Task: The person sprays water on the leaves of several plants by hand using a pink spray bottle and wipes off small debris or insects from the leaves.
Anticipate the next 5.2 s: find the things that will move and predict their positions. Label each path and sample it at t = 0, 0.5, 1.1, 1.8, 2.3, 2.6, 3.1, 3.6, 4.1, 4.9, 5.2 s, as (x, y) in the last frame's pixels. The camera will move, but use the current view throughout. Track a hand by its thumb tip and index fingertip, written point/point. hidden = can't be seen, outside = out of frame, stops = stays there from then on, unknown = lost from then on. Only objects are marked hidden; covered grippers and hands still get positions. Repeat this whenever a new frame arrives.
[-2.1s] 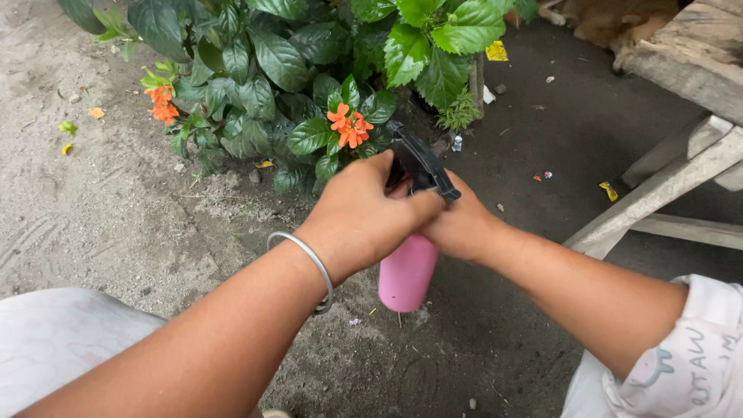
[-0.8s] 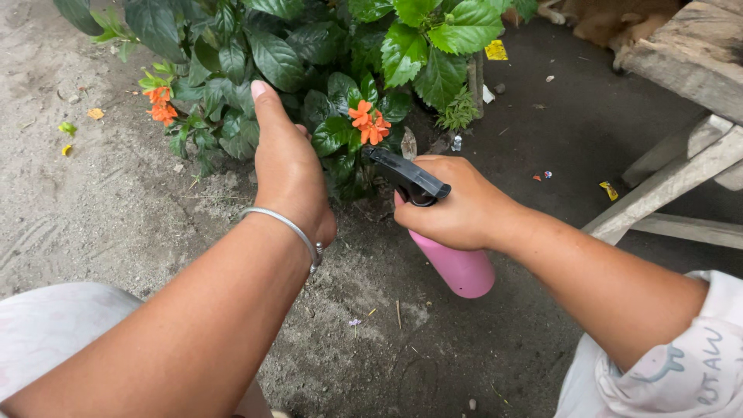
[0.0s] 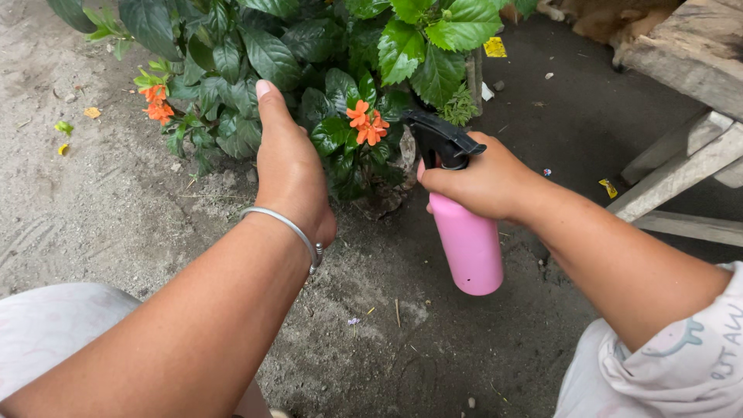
pink spray bottle: (462, 218) (459, 228) (458, 223) (473, 242) (456, 217) (447, 213) (461, 234) (472, 238) (481, 247) (456, 254) (463, 255)
left hand: (261, 85)/(297, 129) (266, 88)/(300, 132) (272, 91)/(298, 135) (268, 90)/(285, 129) (349, 93)/(316, 78) (401, 161)/(408, 174) (372, 179)/(352, 191) (353, 168)/(343, 191) (304, 153)/(318, 187) (296, 150)/(324, 178) (302, 146)/(330, 176)
right hand: (427, 180)/(424, 178) (422, 198)/(412, 189) (422, 191)/(417, 187) (431, 221)/(431, 215) (428, 182)/(421, 184) (423, 173)/(417, 171) (413, 188)/(418, 200) (416, 186)/(433, 207) (415, 202)/(433, 217) (385, 215)/(405, 224) (391, 219)/(412, 228)

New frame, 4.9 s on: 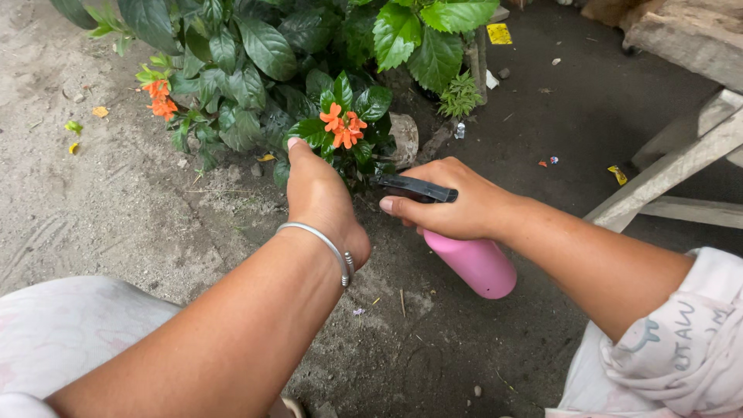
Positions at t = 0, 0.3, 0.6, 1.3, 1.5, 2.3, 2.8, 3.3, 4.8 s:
pink spray bottle: (459, 244) (466, 245) (480, 237) (461, 210) (458, 213) (450, 220) (462, 233) (475, 242) (441, 233)
left hand: (295, 140)/(325, 170) (301, 137)/(331, 167) (306, 136)/(328, 174) (306, 139)/(330, 175) (295, 133)/(321, 169) (292, 126)/(317, 163) (298, 129)/(322, 165) (294, 116)/(314, 148) (357, 109)/(362, 113)
right hand: (386, 206)/(407, 215) (392, 209)/(414, 218) (423, 186)/(442, 201) (412, 151)/(421, 168) (405, 149)/(414, 169) (395, 166)/(409, 184) (406, 179)/(422, 196) (421, 197)/(434, 205) (396, 185)/(396, 187)

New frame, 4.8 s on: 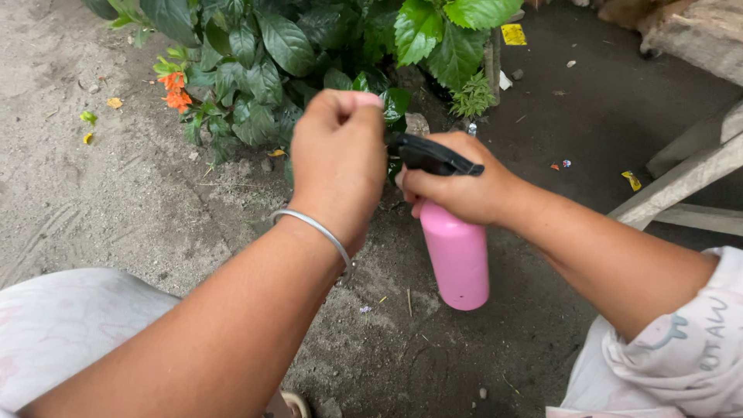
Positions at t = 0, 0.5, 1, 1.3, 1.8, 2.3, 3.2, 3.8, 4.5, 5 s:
pink spray bottle: (452, 232) (425, 201) (378, 204) (370, 207) (359, 214) (347, 262) (352, 261) (364, 255) (367, 246) (367, 255)
left hand: (371, 102)/(376, 107) (464, 213)/(426, 120) (401, 141)/(362, 109) (390, 112)/(378, 128) (395, 109)/(379, 132) (394, 185)/(375, 196) (370, 171)/(352, 182) (395, 173)/(383, 181) (398, 162)/(381, 163) (406, 169)/(390, 177)
right hand: (407, 182)/(407, 184) (392, 112)/(400, 118) (405, 125)/(376, 93) (388, 127)/(388, 94) (394, 156)/(414, 147) (445, 143)/(455, 134) (459, 148)/(467, 143) (454, 151)/(462, 144) (450, 156)/(457, 154) (448, 158)/(456, 158)

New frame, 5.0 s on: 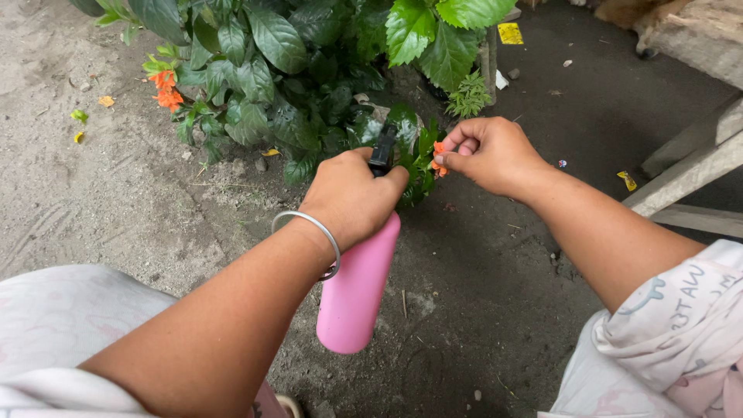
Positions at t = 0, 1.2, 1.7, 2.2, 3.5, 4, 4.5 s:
pink spray bottle: (360, 255) (369, 186) (382, 188) (393, 201) (328, 171) (356, 158) (352, 145)
left hand: (398, 171)/(383, 179) (388, 90)/(373, 112) (407, 103)/(393, 119) (428, 108)/(410, 130) (358, 77)/(354, 102) (383, 42)/(376, 80) (361, 25)/(361, 63)
right hand: (440, 160)/(449, 160) (427, 141)/(432, 125) (464, 91)/(521, 40) (473, 89)/(508, 55) (476, 117)/(495, 89) stops

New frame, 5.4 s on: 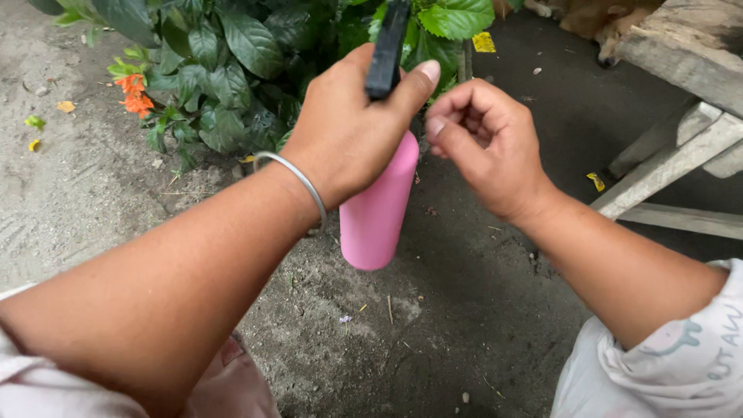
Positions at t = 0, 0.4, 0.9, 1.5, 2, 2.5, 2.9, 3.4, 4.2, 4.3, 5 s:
pink spray bottle: (380, 168) (401, 198) (453, 169) (450, 176) (455, 189) (453, 204) (451, 199) (447, 183) (460, 176) (460, 178) (447, 184)
left hand: (427, 70)/(392, 94) (473, 117)/(393, 83) (410, 70)/(370, 15) (362, 44)/(354, 67) (337, 25)/(333, 56) (330, 30)/(329, 55) (325, 34)/(325, 62) (331, 56)/(328, 79) (314, 62)/(312, 82) (313, 62)/(309, 82) (312, 65)/(309, 90)
right hand: (433, 125)/(436, 120) (393, 176)/(387, 124) (451, 142)/(438, 105) (424, 139)/(422, 137) (427, 148)/(423, 144) (422, 173)/(420, 167) (426, 167)/(426, 163) (417, 144)/(415, 140) (434, 118)/(430, 122) (435, 121)/(428, 117) (411, 146)/(406, 140)

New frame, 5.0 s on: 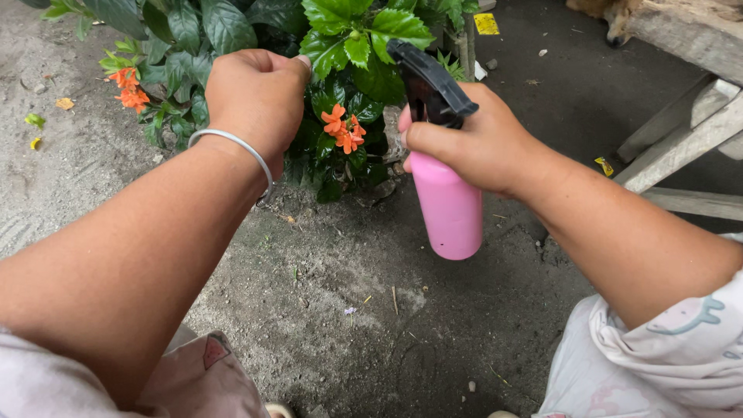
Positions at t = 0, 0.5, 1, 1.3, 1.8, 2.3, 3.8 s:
pink spray bottle: (445, 174) (444, 174) (443, 177) (440, 182) (436, 188) (447, 163) (464, 134)
left hand: (305, 57)/(302, 83) (319, 61)/(313, 84) (335, 63)/(330, 86) (335, 47)/(334, 70) (343, 41)/(350, 61) (347, 45)/(352, 65) (338, 43)/(334, 58)
right hand: (406, 136)/(402, 131) (405, 124)/(400, 114) (403, 123)/(403, 125) (402, 139)/(397, 130) (397, 153)/(396, 145) (422, 116)/(419, 113) (459, 54)/(456, 50)

